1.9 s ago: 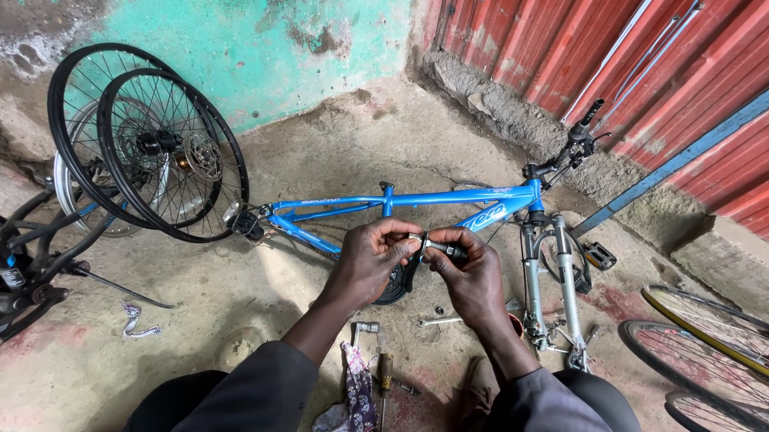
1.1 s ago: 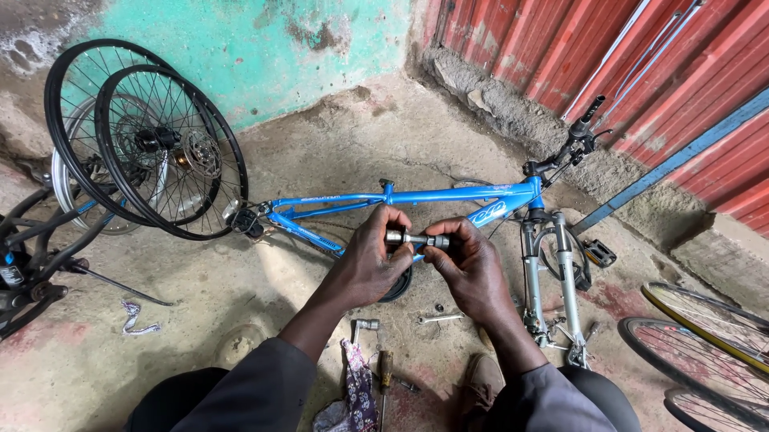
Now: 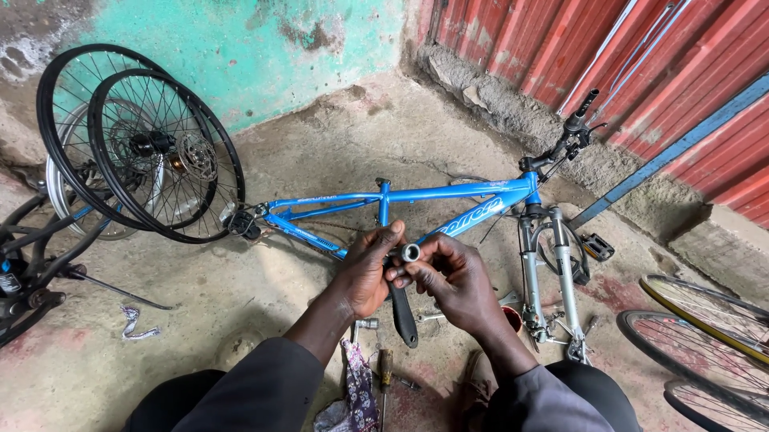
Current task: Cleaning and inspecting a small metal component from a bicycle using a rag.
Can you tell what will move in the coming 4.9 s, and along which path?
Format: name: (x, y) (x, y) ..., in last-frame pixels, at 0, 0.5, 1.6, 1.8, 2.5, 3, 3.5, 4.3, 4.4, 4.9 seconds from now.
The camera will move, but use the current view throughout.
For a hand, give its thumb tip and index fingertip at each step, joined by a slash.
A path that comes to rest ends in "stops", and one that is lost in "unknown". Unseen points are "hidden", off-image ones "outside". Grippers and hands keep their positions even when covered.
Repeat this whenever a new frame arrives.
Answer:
crank puller tool with black handle: (400, 298) (386, 284) (361, 230) (351, 265) (382, 280) (368, 266) (379, 271) stops
purple and white patterned rag: (356, 391) (356, 391) (351, 422) (350, 412) (416, 309) (420, 316) (401, 319) (398, 312) (396, 313) (389, 320)
small threaded metal collar: (410, 253) (412, 250) hidden hidden (397, 291) (383, 275) (393, 279) (395, 271) stops
left hand: (399, 223)/(403, 246) (401, 216)/(400, 246) (392, 228)/(378, 238) (368, 206)/(359, 230) (403, 260)/(401, 262) (392, 246)/(390, 251) (402, 251)/(406, 243) (400, 244)/(405, 237) (401, 246)/(406, 239) (404, 240)/(416, 230)
right hand: (404, 266)/(408, 264) (413, 260)/(416, 266) (362, 385)/(362, 384) (357, 374)/(354, 379) (424, 239)/(419, 243) (433, 264)/(433, 270) (412, 264)/(413, 271) (425, 249)/(428, 266) (428, 240)/(424, 260) (423, 251)/(410, 242)

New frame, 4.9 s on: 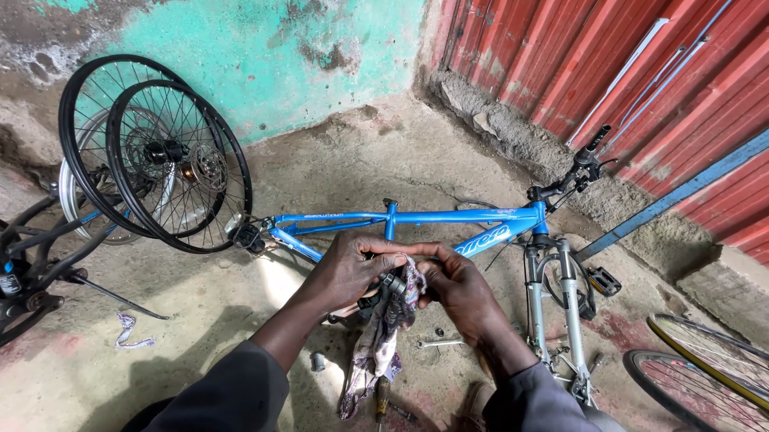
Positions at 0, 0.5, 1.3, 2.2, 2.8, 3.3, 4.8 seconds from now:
crank puller tool with black handle: (380, 286) (376, 279) (378, 281) (385, 283) (379, 294) (379, 295) (373, 307)
purple and white patterned rag: (384, 334) (395, 324) (403, 320) (391, 327) (410, 340) (397, 339) (403, 353)
small threaded metal collar: (395, 286) (390, 282) (393, 290) (402, 287) (389, 306) (393, 308) (395, 264)
left hand: (403, 255)/(415, 246) (394, 247)/(406, 241) (400, 255)/(404, 248) (394, 251)/(398, 258) (399, 272)/(396, 280) (396, 260)/(396, 281) (378, 226)/(386, 250)
right hand: (422, 267)/(410, 257) (436, 258)/(433, 261) (442, 247)/(442, 251) (426, 253)/(422, 255) (434, 252)/(433, 252) (410, 269)/(406, 266) (404, 275)/(400, 273)

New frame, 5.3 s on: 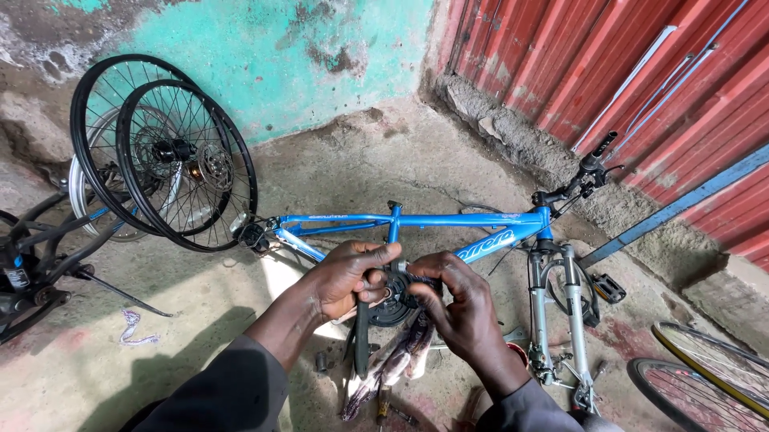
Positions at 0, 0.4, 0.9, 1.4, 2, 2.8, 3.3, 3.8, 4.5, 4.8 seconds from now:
crank puller tool with black handle: (363, 318) (358, 302) (384, 267) stops
purple and white patterned rag: (402, 350) (404, 347) (409, 358) stops
small threaded metal collar: (399, 281) (398, 259) (406, 275) stops
right hand: (410, 288)/(412, 277) (420, 276)/(421, 271) (399, 290)/(405, 273) (405, 290)/(407, 280) (409, 273)/(404, 295) (430, 254)/(409, 297) (410, 272)/(407, 286) (402, 291)/(407, 275) (400, 287)/(403, 275) (415, 269)/(399, 290)

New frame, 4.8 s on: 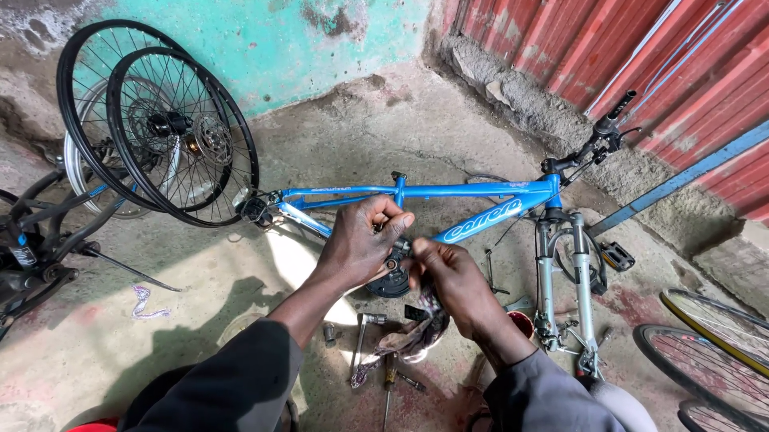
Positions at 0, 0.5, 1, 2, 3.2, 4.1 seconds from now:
crank puller tool with black handle: (388, 238) (392, 238) (392, 241) (376, 284) (389, 288) (383, 291)
purple and white patterned rag: (412, 334) (411, 332) (408, 335) (422, 311) (410, 321) (407, 315)
small threaded metal collar: (413, 247) (421, 248) (422, 249) (414, 226) (421, 225) (416, 230)
right hand: (421, 240)/(404, 262) (404, 261)/(413, 237) (412, 251)/(412, 236) (439, 242)/(448, 215) (431, 235)/(431, 229) (422, 244)/(424, 228)

